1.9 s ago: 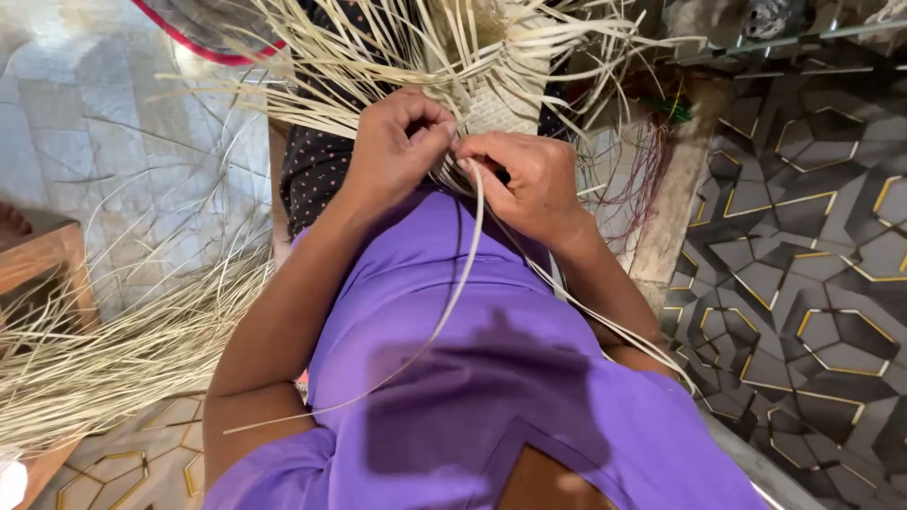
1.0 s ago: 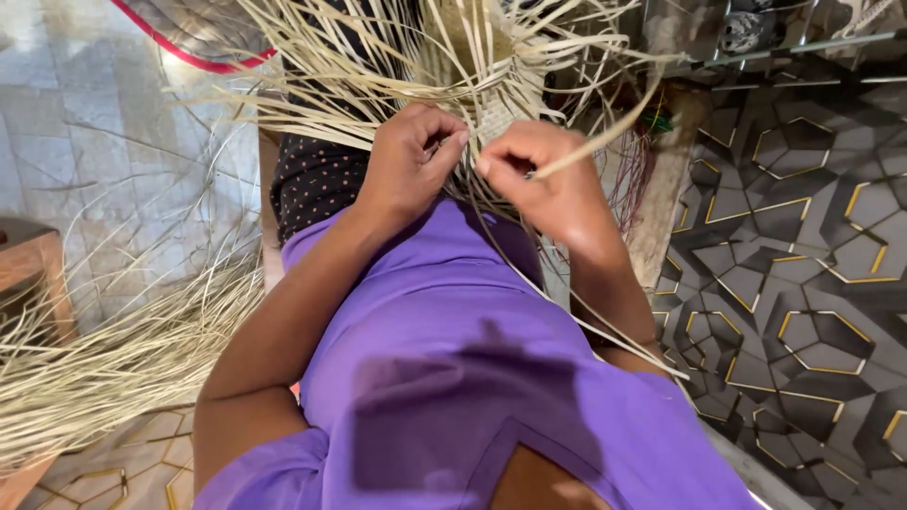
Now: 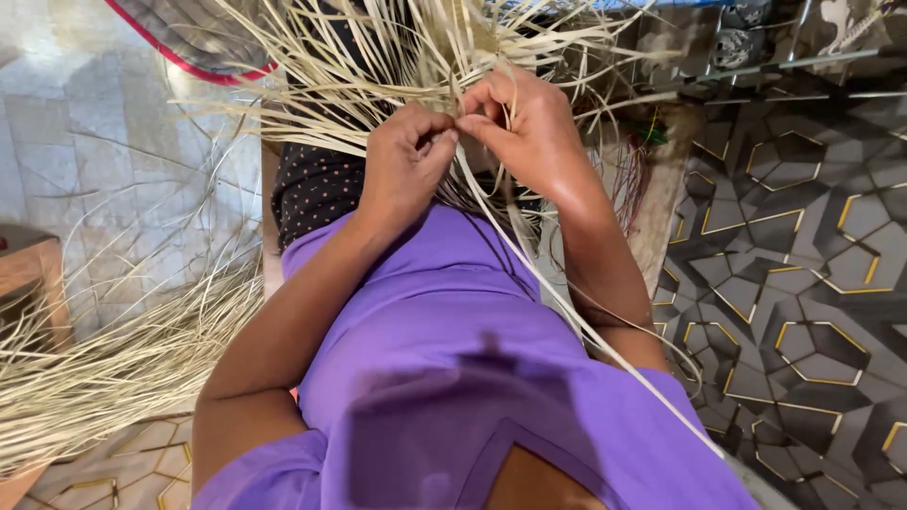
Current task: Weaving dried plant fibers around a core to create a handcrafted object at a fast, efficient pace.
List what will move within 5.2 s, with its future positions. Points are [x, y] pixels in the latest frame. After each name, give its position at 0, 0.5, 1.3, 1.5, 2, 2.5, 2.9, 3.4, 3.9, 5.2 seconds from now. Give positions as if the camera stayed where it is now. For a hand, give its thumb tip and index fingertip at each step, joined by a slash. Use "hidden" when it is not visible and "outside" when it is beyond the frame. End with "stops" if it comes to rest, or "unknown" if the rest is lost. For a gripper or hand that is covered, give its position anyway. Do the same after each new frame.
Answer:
partly woven straw piece with loose fiber ends: [468, 78] [469, 84] [477, 91] [475, 89] [468, 90] [467, 88] [469, 89] [469, 99] [470, 97] [495, 88]
left hand: [449, 138]/[454, 136] [449, 134]/[450, 140] [464, 140]/[458, 147] [461, 147]/[458, 151] [455, 142]/[458, 144] [448, 141]/[453, 140] [449, 132]/[448, 146] [451, 138]/[453, 152] [460, 123]/[446, 149] [475, 102]/[460, 128]
right hand: [466, 126]/[469, 115] [474, 167]/[485, 171] [482, 164]/[491, 186] [474, 116]/[471, 119] [485, 122]/[485, 117] [473, 124]/[476, 114] [480, 112]/[482, 119] [762, 222]/[757, 278] [439, 218]/[448, 219] [351, 210]/[340, 202]

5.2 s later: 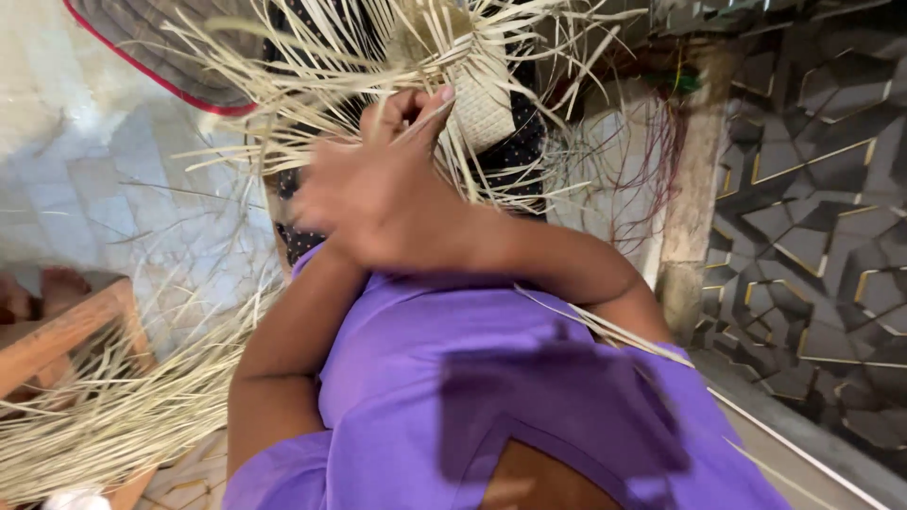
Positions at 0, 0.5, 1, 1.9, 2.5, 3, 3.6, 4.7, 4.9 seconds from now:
partly woven straw piece with loose fiber ends: [453, 78] [460, 92] [447, 85] [447, 93] [442, 92] [440, 89] [444, 98] [434, 88] [423, 97]
left hand: [446, 94]/[438, 123] [456, 119]/[446, 153] [318, 135]/[364, 190] [416, 129]/[413, 133] [417, 143]/[418, 147] [420, 154]/[430, 158] [425, 147]/[427, 156] [425, 150]/[419, 158] [421, 142]/[423, 143]
right hand: [312, 221]/[304, 214] [289, 268]/[298, 276] [503, 90]/[507, 121] [450, 148]/[447, 164] [441, 126]/[433, 112] [426, 143]/[440, 163] [510, 184]/[519, 202] [421, 113]/[424, 123] [450, 141]/[435, 119]

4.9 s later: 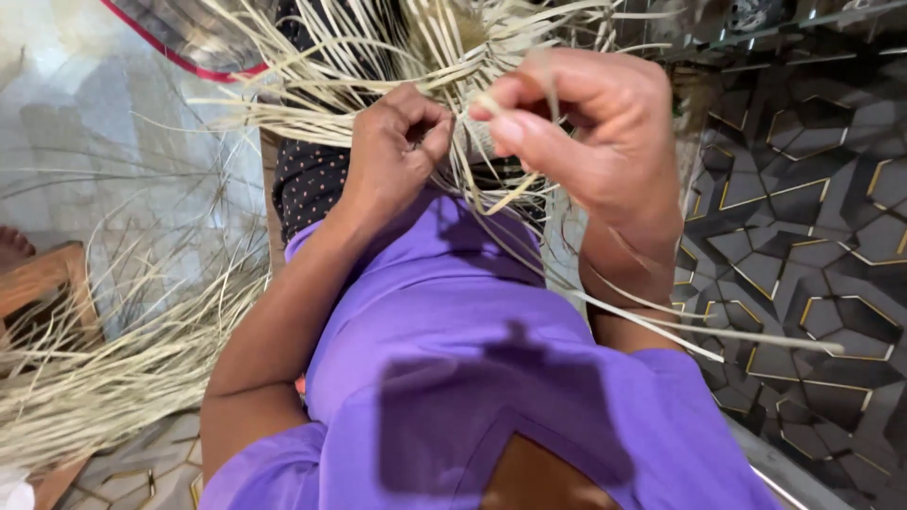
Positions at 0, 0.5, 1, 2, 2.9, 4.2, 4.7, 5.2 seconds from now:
left hand: [443, 131]/[446, 133] [434, 123]/[441, 123] [438, 128]/[440, 134] [447, 122]/[439, 141] [452, 134]/[447, 141] [450, 124]/[439, 114] [439, 124]/[439, 107] [438, 121]/[446, 109]
right hand: [497, 132]/[484, 107] [464, 107]/[454, 94] [446, 81]/outside [473, 162]/[479, 164] [460, 99]/[454, 104] [476, 112]/[471, 98] [471, 112]/[456, 99] [472, 114]/[450, 96]

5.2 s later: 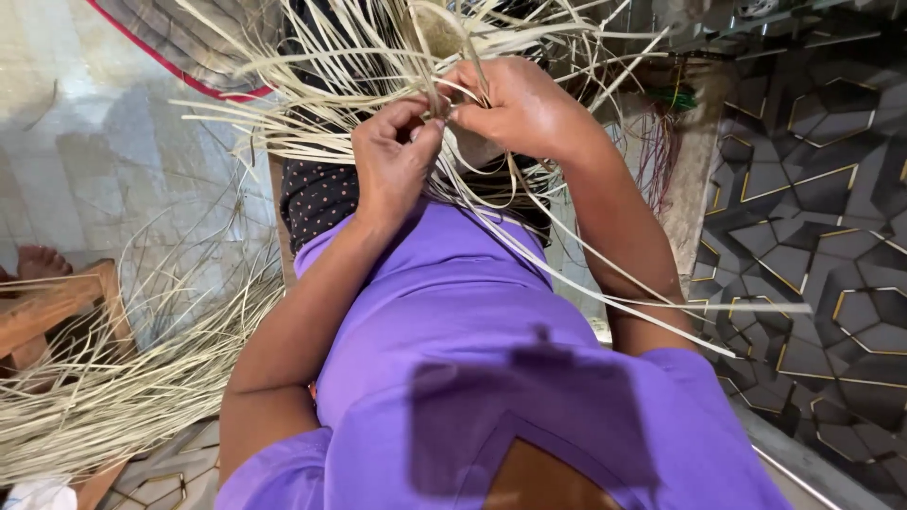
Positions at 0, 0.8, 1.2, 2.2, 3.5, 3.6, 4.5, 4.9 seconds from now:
partly woven straw piece with loose fiber ends: [448, 82] [457, 80] [460, 86] [483, 66] [463, 70] [461, 70] [468, 81] [486, 72]
left hand: [433, 127]/[441, 114] [438, 113]/[436, 139] [442, 119]/[442, 138] [476, 123]/[477, 125] [451, 87]/[434, 123] [450, 84]/[432, 123] [461, 98]/[458, 92] [473, 101]/[472, 110]
right hand: [465, 118]/[444, 102] [475, 130]/[478, 135] [863, 319]/[855, 328] [450, 167]/[474, 175] unknown

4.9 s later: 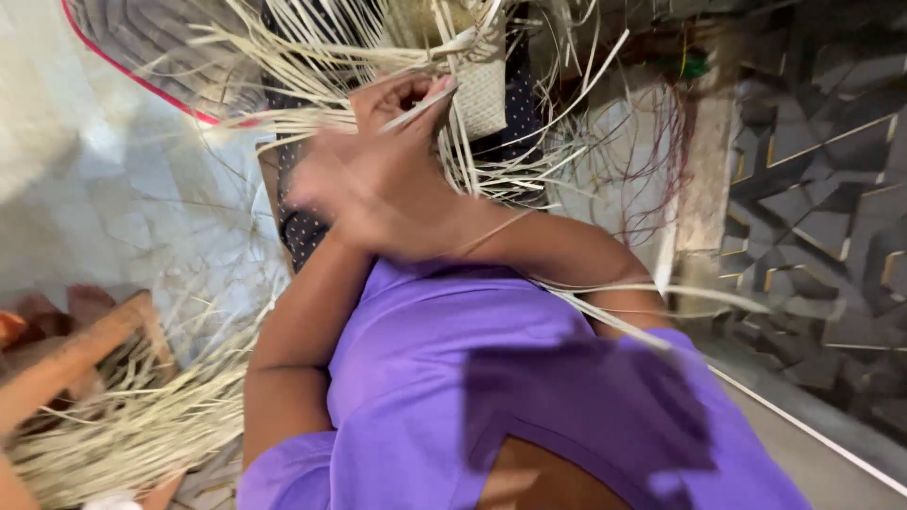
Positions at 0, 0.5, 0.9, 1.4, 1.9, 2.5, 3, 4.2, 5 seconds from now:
partly woven straw piece with loose fiber ends: [448, 64] [471, 71] [462, 66] [461, 72] [459, 80] [454, 85] [448, 83] [442, 82] [438, 78]
left hand: [446, 95]/[446, 105] [462, 99]/[455, 124] [421, 107]/[423, 102] [430, 77]/[424, 81] [432, 116]/[432, 119] [424, 127]/[420, 137] [423, 136]/[423, 148] [438, 138]/[427, 153] [427, 135]/[422, 140]
right hand: [319, 201]/[297, 186] [254, 252]/[266, 247] [331, 276]/[306, 257] [467, 115]/[471, 145] [451, 125]/[454, 150] [459, 123]/[463, 141] [426, 108]/[430, 108] [447, 141]/[451, 150] [422, 91]/[434, 76]

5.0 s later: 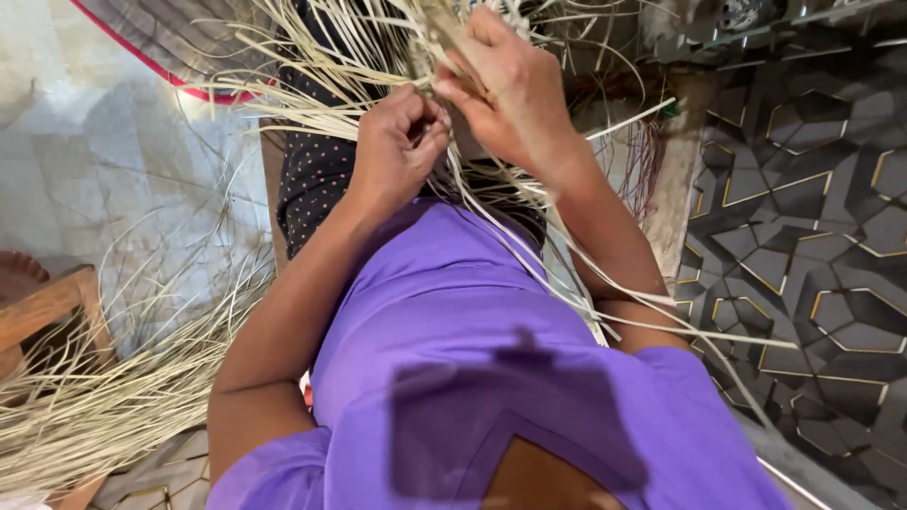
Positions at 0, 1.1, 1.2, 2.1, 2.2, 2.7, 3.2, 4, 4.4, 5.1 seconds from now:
left hand: [441, 129]/[436, 133] [441, 126]/[437, 139] [443, 128]/[437, 141] [441, 123]/[442, 116] [439, 123]/[446, 117] [434, 115]/[438, 115] [441, 106]/[444, 119] [448, 114]/[436, 137] [446, 103]/[431, 101] [453, 107]/[450, 100]
right hand: [443, 84]/[459, 71] [461, 127]/[458, 133] [452, 102]/[453, 109] [459, 123]/[441, 98] [502, 137]/[496, 117] [448, 103]/[443, 95] [469, 151]/[477, 149] [504, 233]/[445, 224] [814, 275]/[775, 275] [468, 107]/[457, 89]

